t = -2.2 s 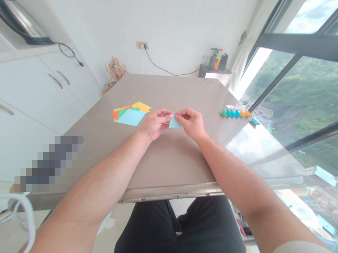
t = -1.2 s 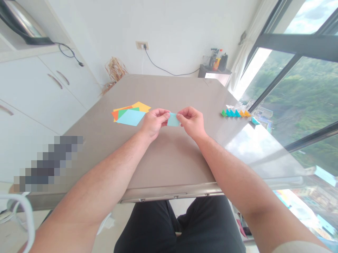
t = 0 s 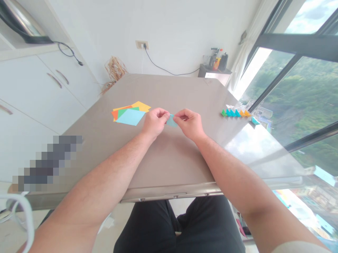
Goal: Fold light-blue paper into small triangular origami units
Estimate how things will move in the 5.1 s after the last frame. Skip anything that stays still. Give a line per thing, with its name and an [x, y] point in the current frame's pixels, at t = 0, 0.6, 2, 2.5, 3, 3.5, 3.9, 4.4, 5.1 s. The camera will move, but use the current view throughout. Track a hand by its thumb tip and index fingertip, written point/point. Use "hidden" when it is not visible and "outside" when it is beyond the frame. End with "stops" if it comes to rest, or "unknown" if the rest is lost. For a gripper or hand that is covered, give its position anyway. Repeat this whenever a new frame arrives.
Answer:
folded light-blue paper: [172, 122] [169, 119] [178, 128] [176, 115] [171, 107] [174, 108] [173, 108] [174, 111] [169, 116]
left hand: [171, 114]/[168, 116] [166, 114]/[166, 115] [175, 124]/[174, 123] [173, 119]/[170, 121] [170, 113]/[169, 114] [172, 111]/[168, 114] [170, 111]/[168, 114] [173, 114]/[172, 113] [173, 113]/[171, 115]
right hand: [175, 118]/[176, 119] [172, 120]/[173, 117] [178, 123]/[179, 126] [173, 121]/[177, 122] [175, 116]/[174, 119] [174, 113]/[177, 119] [174, 112]/[175, 116] [177, 112]/[179, 118] [171, 117]/[176, 123]

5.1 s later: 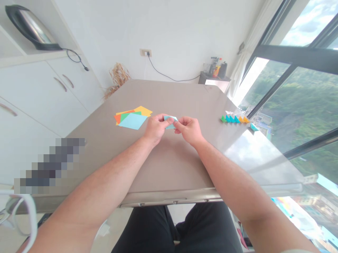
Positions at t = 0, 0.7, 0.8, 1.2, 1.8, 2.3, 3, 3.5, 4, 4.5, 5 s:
right hand: [173, 123]/[177, 128] [173, 123]/[177, 129] [173, 123]/[177, 128] [175, 122]/[176, 124] [175, 121]/[176, 122] [177, 121]/[176, 123] [177, 122]/[175, 123] [171, 120]/[175, 120] [175, 118]/[176, 120] [177, 118]/[178, 122] [178, 117]/[178, 121]

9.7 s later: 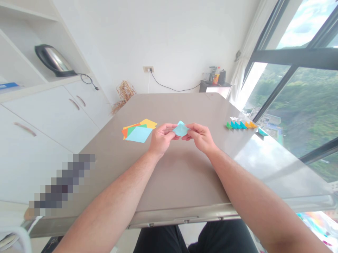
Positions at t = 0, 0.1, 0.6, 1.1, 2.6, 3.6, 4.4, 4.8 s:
left hand: [177, 132]/[178, 127] [178, 132]/[178, 127] [176, 131]/[177, 127] [176, 131]/[175, 129] [181, 131]/[176, 126] [182, 131]/[179, 133] [181, 130]/[178, 134] [181, 130]/[178, 136]
right hand: [188, 133]/[182, 131] [188, 133]/[182, 130] [188, 133]/[181, 128] [188, 133]/[183, 132] [183, 129]/[184, 134] [182, 130]/[184, 135] stops

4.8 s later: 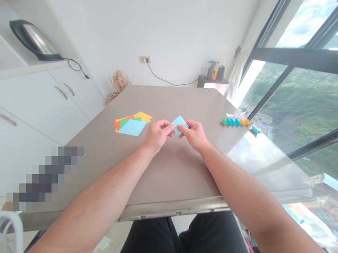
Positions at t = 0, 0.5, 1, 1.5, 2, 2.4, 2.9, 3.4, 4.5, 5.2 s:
folded light-blue paper: [180, 124] [177, 125] [174, 125] [174, 122] [177, 120] [177, 125] [175, 129] stops
left hand: [176, 125]/[172, 130] [175, 127]/[172, 130] [175, 126]/[172, 129] [172, 123]/[170, 127] [174, 129]/[178, 126] [172, 124]/[169, 117] [177, 129]/[173, 128] [174, 128]/[174, 125] [175, 128]/[171, 123] [176, 128]/[174, 126]
right hand: [177, 127]/[180, 132] [175, 127]/[179, 132] [176, 127]/[180, 132] [180, 122]/[182, 128] [174, 126]/[176, 127] [181, 130]/[182, 133] [176, 130]/[180, 132] [178, 129]/[176, 126] [180, 130]/[176, 125] [175, 130]/[175, 130]

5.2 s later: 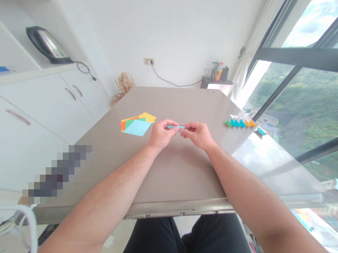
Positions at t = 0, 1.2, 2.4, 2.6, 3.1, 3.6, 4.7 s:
right hand: [179, 130]/[179, 130] [181, 128]/[183, 131] [181, 129]/[184, 132] [180, 130]/[182, 134] [180, 128]/[181, 131] [180, 130]/[183, 137] [177, 133]/[178, 131]

